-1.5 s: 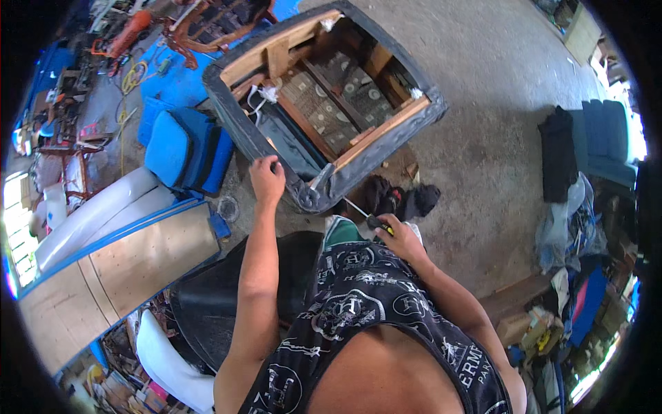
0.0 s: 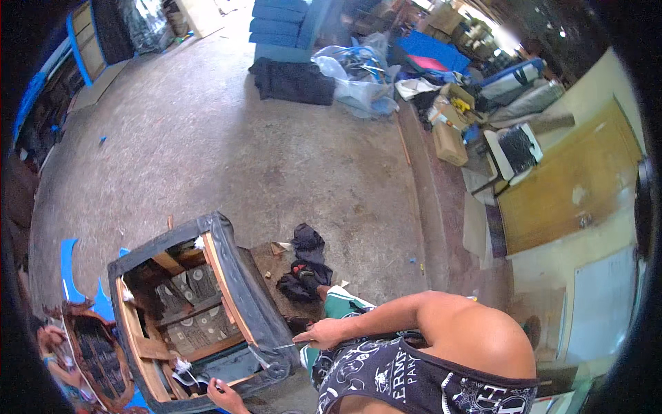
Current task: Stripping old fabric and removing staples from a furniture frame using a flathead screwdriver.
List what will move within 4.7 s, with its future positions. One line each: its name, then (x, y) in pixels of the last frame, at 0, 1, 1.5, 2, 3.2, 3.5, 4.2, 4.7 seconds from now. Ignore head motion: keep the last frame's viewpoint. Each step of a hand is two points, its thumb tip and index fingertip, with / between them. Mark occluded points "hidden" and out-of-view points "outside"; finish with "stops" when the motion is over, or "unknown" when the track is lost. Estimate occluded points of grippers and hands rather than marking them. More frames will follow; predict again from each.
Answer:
flathead screwdriver with black and yellow handle: (299, 344) (304, 333) (303, 339) (305, 340) (291, 321) (296, 326) (301, 339) (313, 349)
wooden armchair frame with dark grey upholstery: (197, 313) (199, 310) (203, 325) (205, 328) (204, 328) (204, 327) (204, 329) (205, 334)
left hand: (217, 381)/(212, 380) (222, 368)/(212, 364) (219, 374)/(211, 372) stops
right hand: (313, 345)/(293, 339) (322, 338)/(302, 331) (323, 340)/(303, 337) (325, 341)/(306, 338) (305, 321)/(292, 317) (311, 329)/(294, 322) (320, 338)/(301, 334) (330, 344)/(313, 345)

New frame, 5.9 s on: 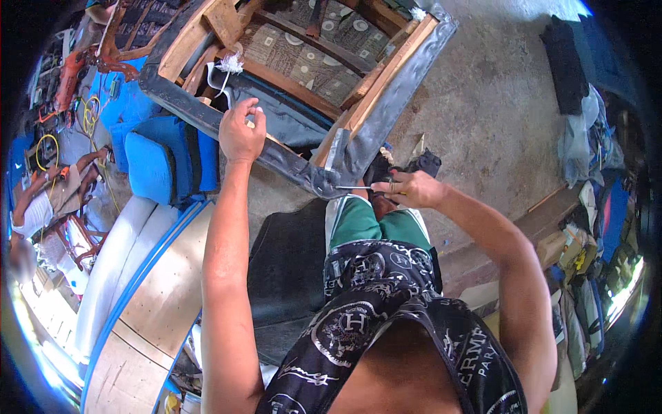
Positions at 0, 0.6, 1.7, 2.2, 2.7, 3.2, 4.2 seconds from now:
flathead screwdriver with black and yellow handle: (372, 187) (367, 184) (375, 208) (376, 213) (369, 217) (380, 203) (402, 171)
right hand: (390, 200)/(374, 188) (391, 190)/(369, 181) (382, 226)/(375, 203) (390, 230)/(379, 205) (379, 237)/(371, 213) (382, 226)/(381, 201) (408, 186)/(404, 163)

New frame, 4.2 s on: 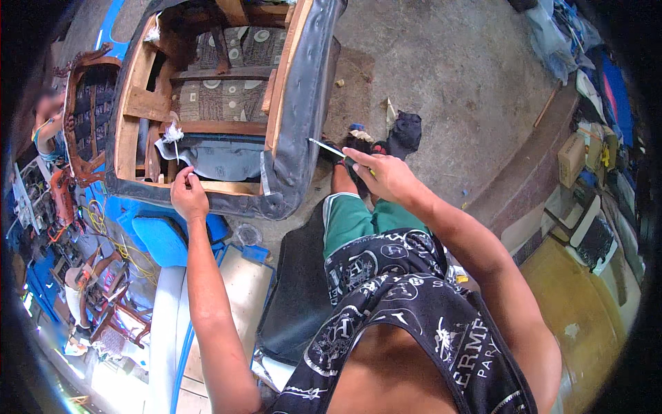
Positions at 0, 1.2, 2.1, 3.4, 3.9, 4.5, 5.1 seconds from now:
flathead screwdriver with black and yellow handle: (346, 157) (334, 151) (336, 125) (334, 125) (336, 139) (344, 112) (342, 94)
left hand: (191, 174)/(191, 168) (193, 176)/(193, 171) (199, 177)/(199, 172) (203, 184)/(204, 178) (199, 186)/(201, 180) stops
right hand: (359, 170)/(346, 149) (342, 164)/(332, 141) (349, 137)/(338, 122) (351, 137)/(337, 125) (349, 151)/(338, 133) (358, 128)/(344, 109) (361, 106)/(342, 93)

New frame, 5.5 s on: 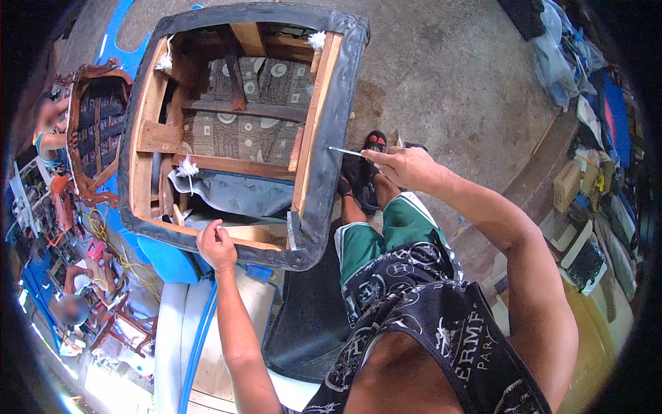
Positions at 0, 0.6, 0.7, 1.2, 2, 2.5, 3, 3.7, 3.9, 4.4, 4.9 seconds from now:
flathead screwdriver with black and yellow handle: (363, 155) (364, 154) (363, 154) (342, 151) (372, 128) (373, 123) (369, 127) (376, 90) (377, 86) (371, 96) (386, 90)
right hand: (382, 167)/(364, 152) (383, 167)/(367, 152) (382, 166)/(366, 152) (358, 164)/(343, 149) (384, 139)/(374, 123) (387, 136)/(374, 122) (377, 141)/(368, 125) (390, 101)/(378, 87) (394, 98)/(378, 86) (385, 107)/(374, 93) (391, 105)/(383, 87)

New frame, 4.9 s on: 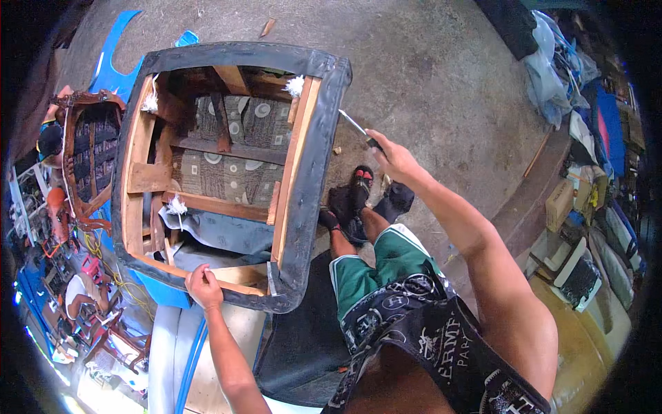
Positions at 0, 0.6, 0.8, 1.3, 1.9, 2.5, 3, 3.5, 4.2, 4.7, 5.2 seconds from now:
flathead screwdriver with black and yellow handle: (367, 136) (366, 124) (363, 124) (359, 118) (374, 120) (362, 119) (360, 129) (348, 130) (364, 95) (359, 100) (362, 119)
right hand: (372, 151)/(364, 131) (376, 134)/(362, 117) (375, 134)/(361, 118) (365, 130)/(356, 116) (372, 136)/(373, 116) (373, 125)/(363, 116) (366, 139)/(358, 126) (355, 141)/(351, 125) (376, 106)/(363, 93) (367, 111)/(357, 97) (370, 130)/(368, 118)

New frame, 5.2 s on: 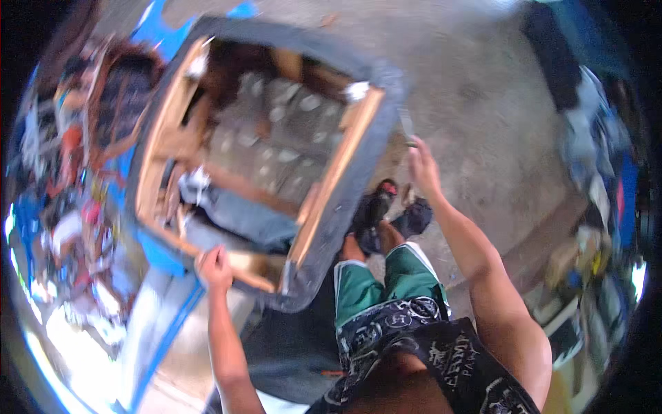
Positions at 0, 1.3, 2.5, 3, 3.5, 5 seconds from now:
flathead screwdriver with black and yellow handle: (410, 138) (356, 304) (301, 324) (293, 316) (285, 309) (289, 302)
wooden armchair frame with dark grey upholstery: (264, 160) (241, 194) (244, 188) (241, 200) (238, 198) (235, 197)
left hand: (223, 251)/(222, 246) (228, 235)/(229, 231) (234, 233)/(236, 227) (235, 233)/(238, 226) (230, 234)/(232, 227) (204, 218)/(206, 211)
right hand: (415, 151)/(415, 138) (353, 319)/(356, 301) (299, 338)/(303, 322) (286, 326)/(298, 315) (277, 315)/(289, 310) (279, 311)/(295, 303)

